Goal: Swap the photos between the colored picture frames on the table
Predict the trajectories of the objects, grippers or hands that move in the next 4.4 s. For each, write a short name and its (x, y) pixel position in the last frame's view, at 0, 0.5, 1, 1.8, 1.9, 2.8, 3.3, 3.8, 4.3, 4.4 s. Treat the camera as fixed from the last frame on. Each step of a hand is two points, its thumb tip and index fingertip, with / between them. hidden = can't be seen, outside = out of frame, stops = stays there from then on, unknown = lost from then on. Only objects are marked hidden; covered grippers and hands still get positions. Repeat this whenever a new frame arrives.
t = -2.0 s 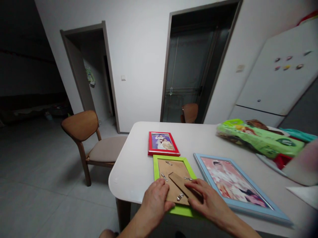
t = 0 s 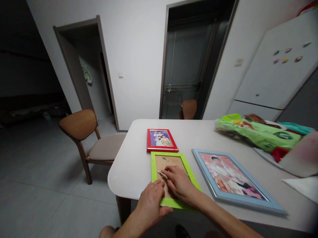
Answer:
lime green picture frame: (173, 177) (173, 177) (173, 179) (174, 182) (174, 182) (236, 171) (224, 172) (229, 174) stops
larger red picture frame: (161, 139) (161, 139) (161, 139) (161, 139) (161, 139) (161, 139) (161, 139) (161, 140) (164, 160) (164, 162)
purple wedding photo with cream back: (161, 139) (161, 139) (161, 139) (161, 139) (161, 139) (161, 139) (161, 139) (161, 139) (165, 160) (166, 162)
left hand: (171, 213)/(167, 194) (170, 215)/(166, 195) (170, 217)/(166, 193) (181, 226)/(177, 195) (183, 222)/(181, 198) (224, 189)/(218, 177) (199, 180)/(189, 166) (159, 159)/(156, 158) (156, 163)/(153, 156) (158, 166)/(156, 158)
right hand: (169, 179)/(161, 174) (162, 178)/(159, 179) (166, 159)/(167, 161) (169, 156)/(170, 159) (177, 158)/(176, 161) (252, 168)/(248, 162) (228, 160)/(226, 154) (163, 153)/(161, 151) (164, 158)/(164, 148) (168, 155)/(167, 145)

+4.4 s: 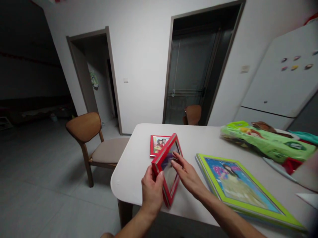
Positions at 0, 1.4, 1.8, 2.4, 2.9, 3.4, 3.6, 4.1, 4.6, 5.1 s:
larger red picture frame: (168, 168) (171, 187) (170, 188) (170, 187) (170, 187) (170, 187) (171, 188) (172, 194) (172, 188) (178, 188)
brown backing board with stand: hidden (170, 186) (169, 187) (169, 186) (168, 186) (169, 186) (170, 186) (156, 176) (132, 180) (131, 180)
purple wedding photo with cream back: (170, 168) hidden hidden hidden hidden hidden hidden hidden (171, 186) (176, 185)
left hand: (162, 172)/(160, 163) (154, 194)/(151, 176) (152, 193)/(151, 176) (151, 193)/(151, 176) (151, 193)/(151, 176) (151, 193)/(150, 176) (152, 192)/(149, 176) (142, 173)/(144, 174) (122, 176)/(122, 179) (151, 186)/(149, 173)
right hand: (172, 160)/(171, 150) (181, 180)/(178, 181) (173, 203)/(166, 201) (155, 179)/(153, 180) (164, 167)/(163, 166) (170, 191)/(168, 182) (173, 192)/(169, 182) (165, 181)/(163, 173) (186, 184)/(185, 174) (190, 180)/(192, 166)

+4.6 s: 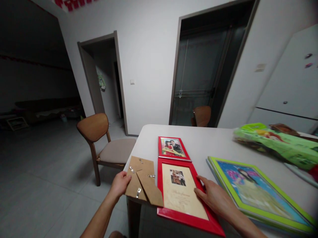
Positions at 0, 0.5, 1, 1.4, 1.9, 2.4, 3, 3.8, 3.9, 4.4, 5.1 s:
larger red picture frame: (183, 190) (191, 190) (190, 188) (188, 192) stops
brown backing board with stand: (142, 179) (142, 179) (142, 179) (142, 179) (142, 179) (142, 179) (142, 179) (142, 179) (142, 179) (144, 179) (186, 185)
purple wedding photo with cream back: (181, 188) (188, 187) (165, 175) (158, 181) (159, 182) (161, 171) (194, 187) (186, 188) (186, 188) (187, 189) hidden
left hand: (132, 176)/(131, 179) (162, 187)/(160, 173) (163, 181)/(165, 166) (142, 188)/(144, 179) (143, 190)/(145, 180) (161, 188)/(165, 172) (171, 190)/(167, 175) (178, 213)/(175, 190) (166, 213)/(165, 186) (137, 200)/(137, 181) (184, 210)/(180, 195)
right hand: (198, 186)/(197, 176) (203, 182)/(204, 168) (201, 177)/(202, 165) (203, 183)/(201, 175) (184, 180)/(182, 170) (170, 167)/(166, 163) (201, 175)/(193, 167) (192, 175)/(195, 175) (189, 175)/(191, 172) (151, 198)/(148, 178) (202, 206)/(194, 192)

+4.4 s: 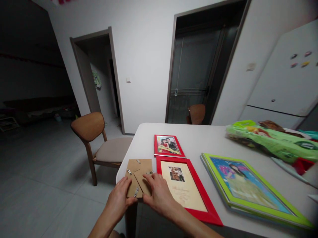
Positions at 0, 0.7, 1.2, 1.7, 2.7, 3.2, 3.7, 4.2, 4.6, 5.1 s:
larger red picture frame: (182, 187) (182, 187) (180, 183) (180, 184) (179, 183) (178, 184) (178, 185) (180, 165) (211, 169) (252, 179)
brown backing board with stand: (140, 178) (180, 182) (179, 182) (179, 182) (178, 182) (177, 183) (177, 184) (181, 163) hidden hidden
purple wedding photo with cream back: (181, 185) hidden hidden hidden hidden hidden hidden hidden (211, 167) (250, 178)
left hand: (133, 199)/(132, 180) (178, 206)/(175, 192) (183, 223)/(174, 197) (181, 221)/(173, 200) (179, 222)/(172, 202) (179, 222)/(172, 198) (181, 226)/(173, 192) (184, 194)/(180, 177) (209, 178)/(188, 156) (240, 200)/(233, 181)
right hand: (146, 196)/(143, 176) (196, 201)/(188, 188) (191, 181)/(186, 177) (191, 190)/(183, 184) (169, 179)/(162, 176) (170, 166)/(168, 166) (171, 159)/(172, 162) (194, 173)/(187, 170) (221, 171)/(215, 164) (268, 176)/(262, 171)

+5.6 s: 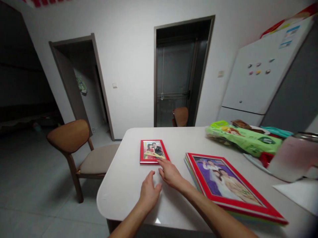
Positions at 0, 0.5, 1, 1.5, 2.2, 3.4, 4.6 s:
smaller red picture frame: (154, 151) (159, 168) (165, 191) (144, 179) (151, 188) (154, 190) (153, 190)
smaller brown backing board with stand: hidden hidden hidden (142, 180) (148, 188) (152, 189) (152, 189)
couple photo with white back: (154, 150) (159, 167) (165, 188) hidden hidden hidden hidden
left hand: (159, 183)/(155, 171) (160, 202)/(156, 179) (180, 233)/(175, 203) (132, 187)/(126, 172) (136, 214)/(130, 194) (150, 227)/(146, 211) (151, 227)/(147, 210)
right hand: (163, 168)/(158, 160) (168, 194)/(156, 182) (184, 190)/(178, 181) (154, 189)/(150, 178) (157, 203)/(153, 195) (151, 182)/(148, 182) (158, 197)/(155, 185)

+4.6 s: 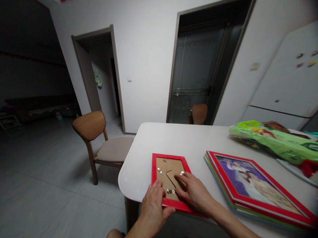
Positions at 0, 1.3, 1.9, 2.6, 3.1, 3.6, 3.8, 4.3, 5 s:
smaller red picture frame: (174, 180) (181, 182) (183, 180) (183, 184) stops
smaller brown backing board with stand: (173, 178) (142, 178) (139, 176) stops
couple photo with white back: hidden (179, 181) (162, 164) (158, 176) (159, 170) (181, 176) (183, 180) stops
left hand: (172, 212)/(168, 197) (136, 179)/(134, 167) (164, 173)/(163, 159) (141, 185)/(142, 174) (162, 190)/(164, 170) (164, 176)/(158, 165) (168, 188)/(164, 172) (173, 201)/(170, 181) (133, 199)/(134, 181)
right hand: (178, 187)/(175, 177) (197, 176)/(195, 163) (194, 173)/(194, 162) (194, 178)/(192, 170) (165, 166)/(161, 161) (191, 172)/(185, 164) (194, 171)/(187, 165) (188, 171)/(189, 169) (148, 196)/(144, 177)

